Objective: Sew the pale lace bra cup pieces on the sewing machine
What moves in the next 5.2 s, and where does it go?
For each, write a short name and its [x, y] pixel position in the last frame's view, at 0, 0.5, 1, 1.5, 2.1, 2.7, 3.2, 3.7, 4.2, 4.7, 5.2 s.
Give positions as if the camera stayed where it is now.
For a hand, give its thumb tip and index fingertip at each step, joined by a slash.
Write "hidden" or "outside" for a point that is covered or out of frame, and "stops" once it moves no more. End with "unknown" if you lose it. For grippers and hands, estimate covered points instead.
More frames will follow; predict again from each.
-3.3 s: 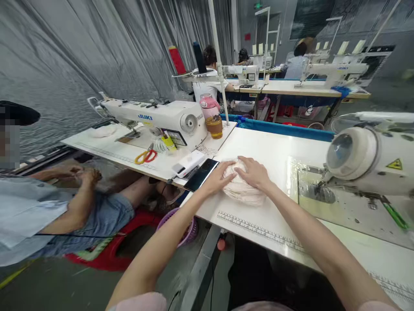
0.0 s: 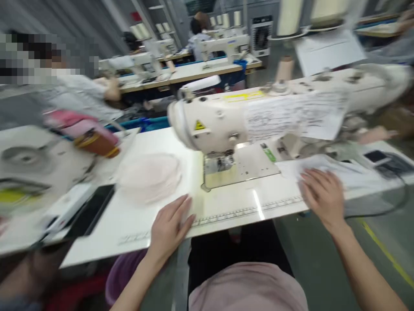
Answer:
single pale lace cup piece: hidden hidden hidden hidden hidden [145, 176] [148, 177] [136, 174] [147, 192] [203, 201] [208, 190]
left hand: [190, 219]/[191, 202] [160, 170]/[162, 171] [215, 170]/[213, 170] [214, 168]/[213, 171] [163, 175]/[162, 170] [158, 168]/[162, 172] [166, 168]/[166, 171] [126, 157]/[126, 157] [141, 173]/[139, 170] [213, 192]/[218, 184] [219, 182]/[221, 170]
right hand: [303, 187]/[299, 177] [238, 208]/[228, 205] [229, 177]/[225, 177] [217, 168]/[216, 169] [223, 162]/[229, 169] [223, 161]/[227, 165] stops

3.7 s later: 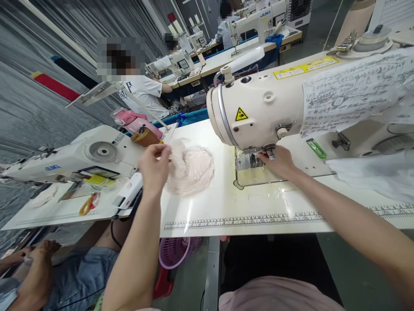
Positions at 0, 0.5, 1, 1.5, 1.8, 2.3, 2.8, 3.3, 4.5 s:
single pale lace cup piece: [177, 164] [188, 184] [239, 196] [243, 185] [241, 184] [240, 183] [241, 182] [240, 182] [239, 179]
left hand: [168, 147]/[168, 147] [181, 164]/[180, 161] [250, 188]/[254, 179] [256, 177]/[258, 163] [257, 178]/[256, 163] [257, 177]/[257, 162] [256, 177]/[259, 162] [257, 177]/[258, 162] [238, 208]/[244, 205]
right hand: [260, 153]/[262, 157] [260, 153]/[262, 157] [258, 153]/[262, 155] [258, 153]/[262, 157] [259, 156]/[260, 158] [261, 157]/[263, 160] [260, 160]/[263, 158] [261, 155]/[262, 154] [276, 164]/[265, 164]

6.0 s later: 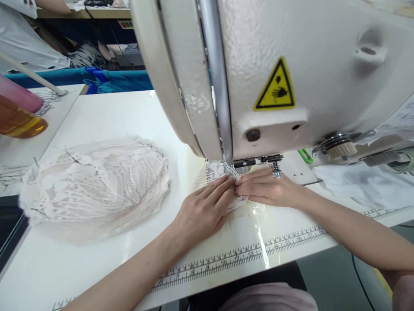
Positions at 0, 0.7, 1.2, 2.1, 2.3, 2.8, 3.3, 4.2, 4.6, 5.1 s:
single pale lace cup piece: [219, 185] [218, 183] [218, 180] [211, 175] [211, 174] [212, 175] [213, 175] [211, 172] [209, 170] [208, 170]
left hand: [233, 203]/[236, 192] [233, 201]/[236, 190] [233, 198]/[242, 185] [215, 190]/[225, 190] [215, 189]/[226, 187] [220, 188]/[228, 179] [229, 191]/[236, 174] [226, 190]/[231, 183] [223, 188]/[231, 177] [219, 187]/[228, 177]
right hand: [244, 198]/[234, 195] [244, 194]/[236, 191] [246, 183]/[239, 183] [237, 188]/[227, 194] [236, 186]/[227, 190] [240, 181]/[231, 183] [246, 176]/[234, 177] [250, 173]/[237, 175] [240, 181]/[229, 185] [239, 182]/[227, 186]

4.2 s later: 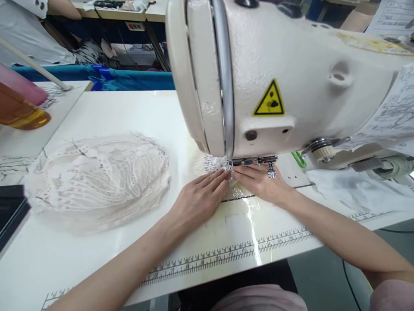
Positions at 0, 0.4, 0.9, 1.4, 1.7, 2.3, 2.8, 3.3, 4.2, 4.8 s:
left hand: [224, 188]/[228, 182] [221, 187]/[229, 177] [217, 185]/[226, 176] [220, 187]/[228, 176] [220, 188]/[227, 176] [221, 187]/[226, 173] [222, 188]/[227, 171] [226, 190]/[230, 171] [223, 192]/[233, 177] [220, 187]/[229, 173]
right hand: [247, 174]/[235, 175] [237, 181]/[227, 185] [236, 182]/[225, 185] [238, 181]/[230, 186] [237, 182]/[229, 187] [240, 180]/[230, 185] [244, 176]/[236, 180] [247, 175]/[238, 176] [247, 173]/[238, 174] [238, 179]/[229, 182]

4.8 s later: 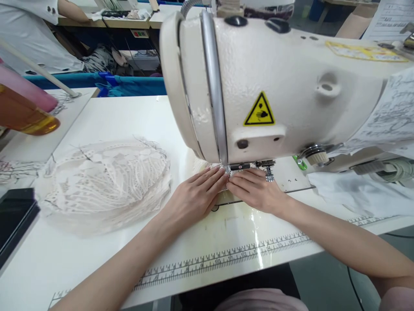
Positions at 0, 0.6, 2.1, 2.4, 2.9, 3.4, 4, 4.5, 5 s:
single pale lace cup piece: [207, 168] [206, 167] [202, 168] [203, 168] [202, 168] [202, 166] [202, 165] [198, 158] [210, 155]
left hand: [220, 190]/[229, 176] [222, 190]/[232, 177] [227, 188]/[231, 173] [225, 188]/[231, 171] [227, 191]/[234, 176] [224, 189]/[229, 173] [222, 188]/[228, 170] [223, 187]/[226, 169] [193, 141]/[189, 136]
right hand: [238, 182]/[229, 185] [239, 182]/[230, 187] [240, 174]/[232, 172] [240, 172]/[232, 166] [247, 181]/[236, 178] [243, 183]/[229, 176] [242, 181]/[231, 170] [275, 160]/[271, 155] unknown

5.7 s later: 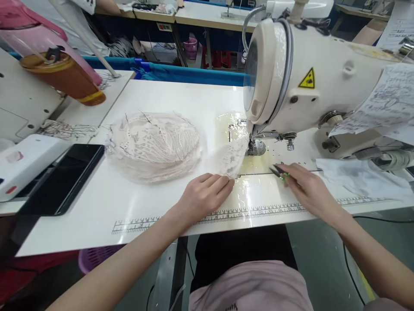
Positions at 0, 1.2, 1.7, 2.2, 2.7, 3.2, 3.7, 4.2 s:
single pale lace cup piece: [229, 160] [230, 159] [230, 159] [230, 158] [231, 154] [230, 156] [229, 154] [233, 148]
green thread snips: [281, 175] [269, 173] [291, 161] stops
left hand: [228, 184]/[233, 187] [205, 239]/[223, 225] unknown
right hand: [289, 177]/[276, 166] [274, 175]/[270, 169] [264, 166]/[247, 163] [253, 170]/[239, 169] [256, 171]/[237, 164] [252, 172]/[237, 166] [251, 166]/[240, 152] [248, 152]/[239, 140]

